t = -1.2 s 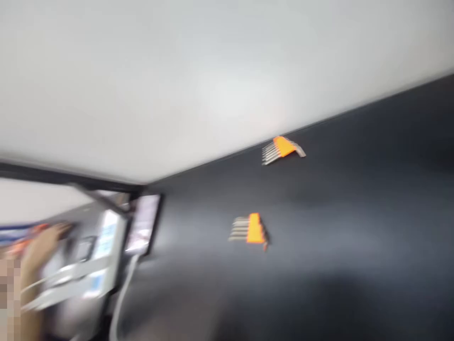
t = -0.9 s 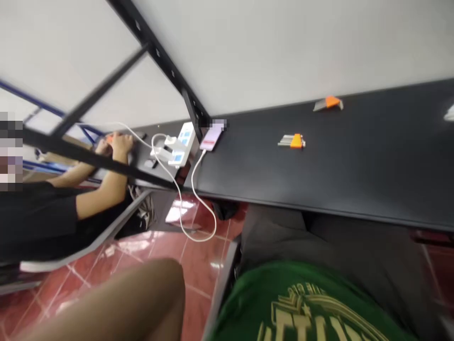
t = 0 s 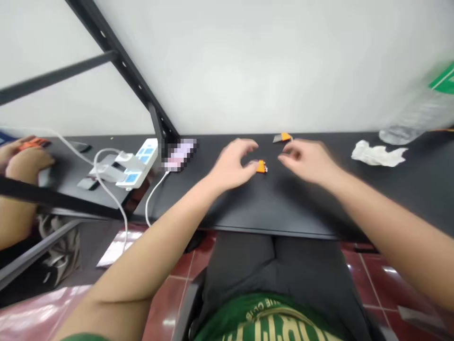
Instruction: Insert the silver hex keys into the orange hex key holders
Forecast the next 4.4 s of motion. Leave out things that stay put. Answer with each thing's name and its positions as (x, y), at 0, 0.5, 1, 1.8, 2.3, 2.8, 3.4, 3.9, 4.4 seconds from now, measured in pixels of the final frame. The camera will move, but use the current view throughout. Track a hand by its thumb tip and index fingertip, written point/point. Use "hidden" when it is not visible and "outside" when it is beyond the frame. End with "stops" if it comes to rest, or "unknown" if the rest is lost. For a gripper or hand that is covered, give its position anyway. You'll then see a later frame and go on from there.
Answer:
largest silver hex key: hidden hidden (257, 156) (263, 149) (270, 147) stops
large silver hex key: hidden hidden hidden (267, 162) (273, 165) (273, 165) (273, 165) (273, 165) (294, 165)
medium silver hex key: hidden hidden hidden hidden hidden hidden (269, 160) (286, 156) (279, 158)
left hand: (256, 160)/(255, 143) (261, 170)/(256, 163) stops
right hand: (278, 160)/(282, 157) (265, 169)/(266, 167) (266, 167)/(267, 168) (277, 166)/(273, 166) (300, 154)/(295, 152) (279, 156)/(277, 157) (280, 159)/(273, 157) (300, 160)/(296, 162) (299, 169)/(303, 171)

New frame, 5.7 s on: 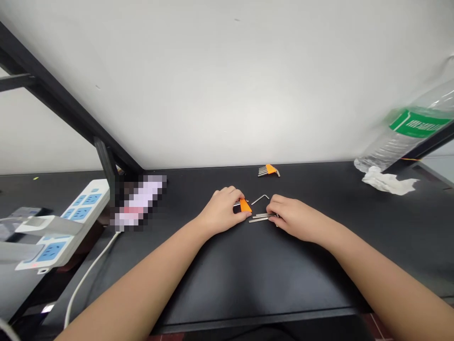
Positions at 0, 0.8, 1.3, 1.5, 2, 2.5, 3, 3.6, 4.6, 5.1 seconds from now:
orange hex key holder: (245, 206) (244, 207) (244, 202) (248, 207) (261, 212) (258, 206) (245, 199) (240, 199) stops
medium silver hex key: (260, 198) (265, 211) (268, 212) stops
small silver hex key: hidden hidden hidden hidden hidden (266, 200) (271, 200) (274, 202) (274, 194) (279, 195)
thin silver hex key: hidden hidden hidden hidden hidden (267, 197) (272, 197) (280, 193) stops
left hand: (250, 215)/(245, 205) (247, 214)/(244, 203) (247, 209)/(244, 197) (250, 213)/(249, 199) (262, 217)/(267, 206) (257, 212)/(260, 199) (246, 204)/(247, 192) (242, 205)/(242, 193) stops
right hand: (272, 220)/(272, 223) (276, 217)/(274, 222) (283, 212)/(278, 220) (276, 209)/(272, 214) (263, 207)/(265, 208) (272, 203)/(274, 200) (284, 201)/(281, 199) (289, 192)/(291, 195) (283, 198)/(281, 200) (288, 195)/(286, 199)

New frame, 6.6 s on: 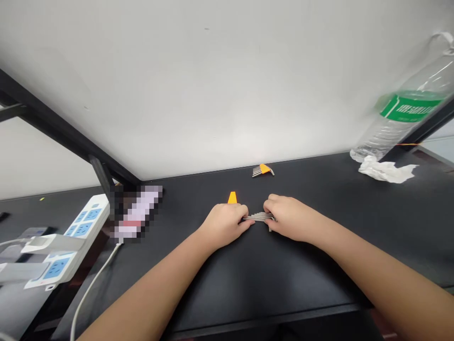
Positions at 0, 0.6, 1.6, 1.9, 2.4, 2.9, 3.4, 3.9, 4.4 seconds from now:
orange hex key holder: (233, 198) (228, 199) (240, 202) (249, 207) (244, 208) (244, 209) (244, 210) (248, 213) (247, 214)
largest silver hex key: (259, 220) (263, 204) (256, 209) (257, 215) (250, 217) (250, 217) (251, 217) (254, 220) (254, 220)
large silver hex key: (260, 217) (265, 200) hidden hidden (268, 200) (261, 210) (261, 211) (262, 213) (254, 215)
medium silver hex key: (260, 215) (265, 199) hidden hidden hidden hidden hidden hidden hidden
medium silver hex key: (261, 213) (267, 197) hidden hidden hidden hidden hidden hidden hidden
left hand: (252, 220)/(244, 220) (234, 205)/(230, 196) (246, 203)/(243, 192) (256, 219)/(254, 195) (243, 217)/(249, 199) (244, 217)/(247, 200) (245, 218)/(248, 200) (249, 223)/(251, 204) (249, 221)/(251, 206)
right hand: (269, 219)/(273, 220) (280, 207)/(279, 212) (269, 208)/(262, 212) (259, 211)/(257, 210) (272, 203)/(273, 205) (278, 213)/(276, 215) (273, 210)/(271, 216) (272, 212)/(267, 218) (268, 211)/(259, 210)

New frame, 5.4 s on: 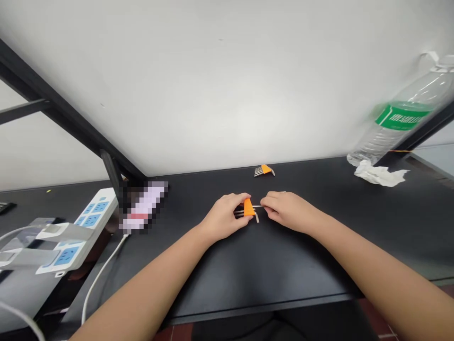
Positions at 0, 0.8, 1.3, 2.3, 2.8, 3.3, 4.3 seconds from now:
medium silver hex key: hidden hidden (273, 206) (260, 206) (260, 207) (260, 205) hidden
left hand: (250, 217)/(251, 200) (252, 221)/(255, 209) (251, 220)/(254, 202) stops
right hand: (269, 209)/(266, 212) (266, 216)/(258, 216) (283, 207)/(283, 211) (271, 205)/(266, 211) (271, 206)/(265, 211) (270, 204)/(266, 210) (286, 196)/(285, 201)

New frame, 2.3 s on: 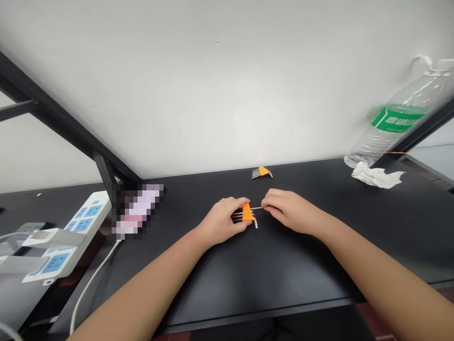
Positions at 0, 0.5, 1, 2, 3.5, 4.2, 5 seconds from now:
small silver hex key: hidden hidden hidden (273, 195) (258, 207) (256, 208) hidden
right hand: (268, 207)/(264, 212) (269, 208)/(263, 213) (268, 206)/(264, 212) (284, 197)/(283, 202) (269, 208)/(261, 212) (268, 210)/(258, 214) (287, 198)/(287, 203)

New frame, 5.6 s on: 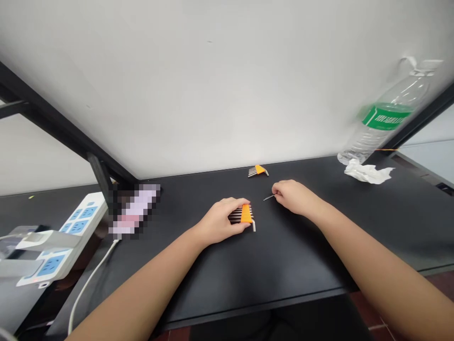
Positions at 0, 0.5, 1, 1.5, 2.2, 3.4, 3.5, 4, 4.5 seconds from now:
thin silver hex key: (270, 197) (269, 194) (256, 204) (255, 203) (256, 203) (256, 204) (255, 206) (255, 210) hidden
right hand: (281, 194)/(281, 199) (280, 196)/(281, 202) (269, 205)/(268, 210) (267, 204)/(265, 209) (269, 205)/(265, 209) (270, 206)/(260, 211) (270, 204)/(262, 211) (260, 210)/(254, 217) (252, 202)/(254, 214)

